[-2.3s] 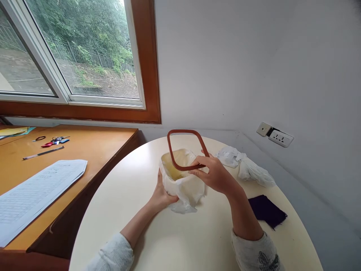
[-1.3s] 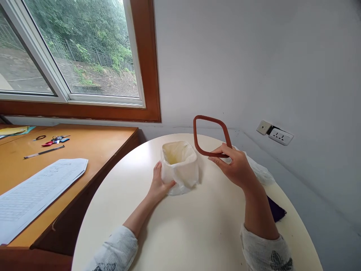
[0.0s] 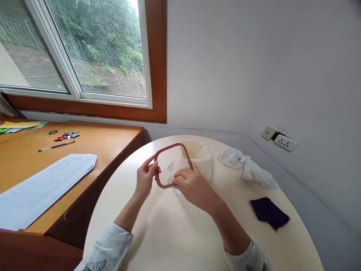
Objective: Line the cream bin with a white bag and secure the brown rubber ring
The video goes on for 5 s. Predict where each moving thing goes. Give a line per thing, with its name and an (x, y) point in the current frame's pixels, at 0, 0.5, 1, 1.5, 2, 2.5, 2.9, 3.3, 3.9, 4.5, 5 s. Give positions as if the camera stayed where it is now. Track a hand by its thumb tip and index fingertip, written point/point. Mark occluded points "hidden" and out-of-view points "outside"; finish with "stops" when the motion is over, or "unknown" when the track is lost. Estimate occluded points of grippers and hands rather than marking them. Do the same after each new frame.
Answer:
brown rubber ring: (173, 166) (167, 165) (156, 163) (150, 163) (159, 170) (167, 184) (175, 191) (180, 193) (184, 191) (187, 191) (189, 228)
left hand: (158, 162)/(158, 154) (154, 163)/(154, 155) (145, 164)/(146, 158) (141, 165)/(141, 160) (153, 165)/(155, 160) (163, 169)/(167, 162) (168, 174)/(172, 166) (171, 177)/(174, 166) (172, 182)/(178, 169) (172, 195)/(177, 193) (176, 214)/(177, 213)
right hand: (176, 185)/(174, 187) (178, 179)/(172, 181) (201, 162)/(193, 157) (203, 162)/(196, 160) (201, 163)/(194, 158) (187, 178)/(182, 178) (195, 183)/(195, 189) (199, 181)/(198, 188) (202, 178)/(201, 185) (208, 184)/(205, 189) (212, 224)/(215, 232)

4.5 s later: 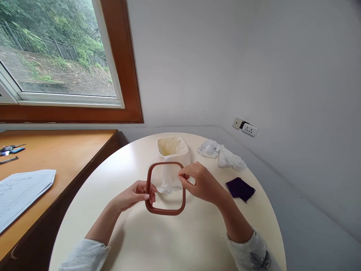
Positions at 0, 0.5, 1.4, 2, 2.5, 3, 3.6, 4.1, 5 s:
brown rubber ring: (166, 188) (172, 223) (202, 217) stops
loose white plastic bag: (169, 168) (169, 168) (169, 169) (170, 169) (171, 167) (173, 163) (177, 155) (174, 142) (174, 144)
left hand: (150, 196)/(157, 192) (157, 214)/(159, 213) (155, 187)/(157, 190) (146, 183)/(148, 171) (158, 179)/(157, 168) (153, 170)/(155, 170) (160, 162)/(160, 161) (144, 145)/(145, 144) (135, 161)/(138, 157)
right hand: (183, 178)/(181, 183) (192, 213)/(195, 220) (211, 201)/(208, 201) (200, 174)/(196, 171) (188, 173)/(182, 161) (195, 155)/(190, 148) (192, 127)/(191, 125) (206, 118)/(206, 117) (217, 124)/(217, 119)

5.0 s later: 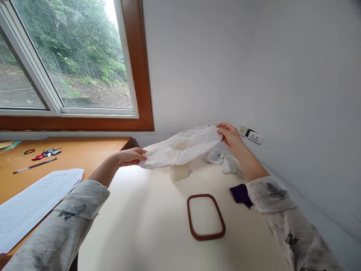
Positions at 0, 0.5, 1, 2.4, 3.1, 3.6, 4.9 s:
loose white plastic bag: (180, 148) (182, 141) (167, 155) (193, 189) (189, 177) (195, 170) (179, 204)
left hand: (149, 161)/(151, 158) (138, 146)/(128, 148) (150, 157)/(158, 161) (162, 209)/(158, 213) (175, 211)/(170, 162) (170, 203)/(172, 206) (173, 223)/(167, 225)
right hand: (218, 132)/(218, 127) (223, 137)/(224, 130) (162, 179)/(155, 180) (213, 162)/(203, 161) (201, 158)/(199, 153) (223, 140)/(222, 143) (180, 181)/(178, 178)

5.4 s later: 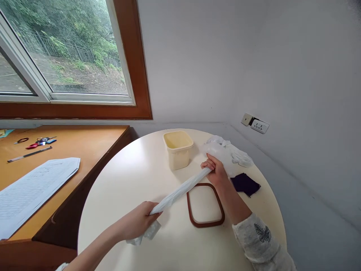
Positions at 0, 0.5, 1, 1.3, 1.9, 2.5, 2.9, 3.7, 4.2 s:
loose white plastic bag: (183, 189) (182, 193) (155, 202) (119, 221) (113, 192) (115, 194) (118, 191) (116, 185) (116, 185)
left hand: (160, 213)/(154, 218) (154, 218)/(149, 226) (179, 217)/(169, 166) (156, 194)/(163, 173) (139, 163)/(130, 154) (141, 171)/(134, 162) (144, 169)/(138, 162) (178, 161)/(161, 145) (179, 161)/(163, 144)
right hand: (207, 155)/(215, 162) (222, 150)/(224, 160) (178, 148)/(190, 159) (160, 140)/(169, 140) (190, 149)/(195, 134) (206, 163)/(208, 153) (207, 169)/(208, 165) (206, 172)/(212, 177) (205, 172)/(212, 177)

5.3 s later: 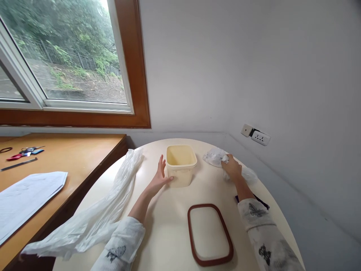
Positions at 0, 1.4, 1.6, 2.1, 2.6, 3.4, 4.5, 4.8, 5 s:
knotted white plastic bag: (227, 161) (201, 205) (191, 200) (185, 195) (180, 197) (173, 198) (180, 190) (176, 192) (173, 191)
left hand: (174, 173)/(161, 154) (186, 182)/(192, 172) (184, 185)/(195, 173) (182, 178)/(181, 180) (180, 174)/(181, 177) (181, 170)/(183, 174) (174, 170)/(173, 171) (173, 167)/(170, 166) (173, 169)/(171, 165)
right hand: (223, 161)/(226, 156) (206, 186)/(200, 187) (195, 183)/(190, 175) (207, 161)/(209, 160) (184, 179)/(182, 174) (183, 178)/(184, 185) (183, 177)/(183, 178) (183, 175)/(183, 171) (179, 180)/(180, 175)

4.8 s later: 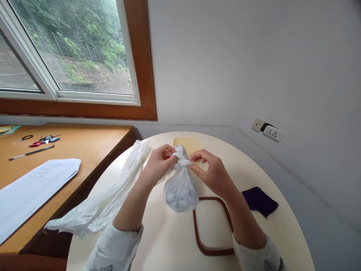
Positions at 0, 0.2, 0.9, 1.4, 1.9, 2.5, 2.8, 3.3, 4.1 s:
knotted white plastic bag: (182, 183) (179, 181) (178, 182) (182, 182) (189, 179) (183, 182) (185, 182) (186, 181) (181, 182)
left hand: (179, 157)/(176, 157) (180, 159)/(178, 156) (175, 158)/(178, 157) (182, 160)/(182, 158) (179, 161)/(179, 165) (187, 160)/(184, 156) (183, 164)/(183, 159) (180, 159)/(183, 162) (181, 154)/(180, 155)
right hand: (190, 167)/(190, 162) (185, 171)/(187, 166) (186, 172)/(187, 169) (193, 169)/(187, 169) (198, 162)/(193, 163) (191, 168)/(188, 167) (195, 168)/(193, 170) (195, 164)/(196, 165) (190, 169)/(186, 165)

